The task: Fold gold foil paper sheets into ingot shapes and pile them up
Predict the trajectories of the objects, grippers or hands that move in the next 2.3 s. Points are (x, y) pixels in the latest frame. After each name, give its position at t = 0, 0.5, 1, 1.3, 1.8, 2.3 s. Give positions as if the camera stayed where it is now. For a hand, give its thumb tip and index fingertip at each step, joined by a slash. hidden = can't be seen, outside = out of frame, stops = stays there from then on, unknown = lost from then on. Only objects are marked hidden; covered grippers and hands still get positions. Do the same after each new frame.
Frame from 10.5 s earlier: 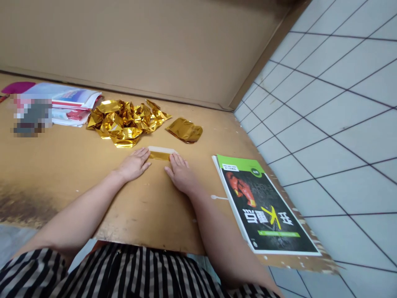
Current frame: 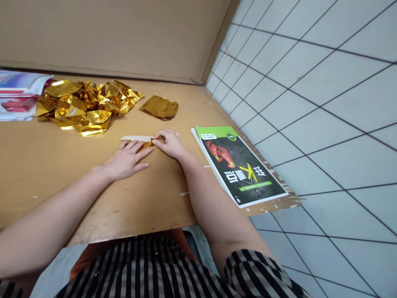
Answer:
left hand: (148, 163)/(152, 149) (149, 163)/(151, 150) (149, 163)/(152, 151) (148, 163)/(152, 150) (129, 139)/(135, 131) (128, 140)/(127, 138)

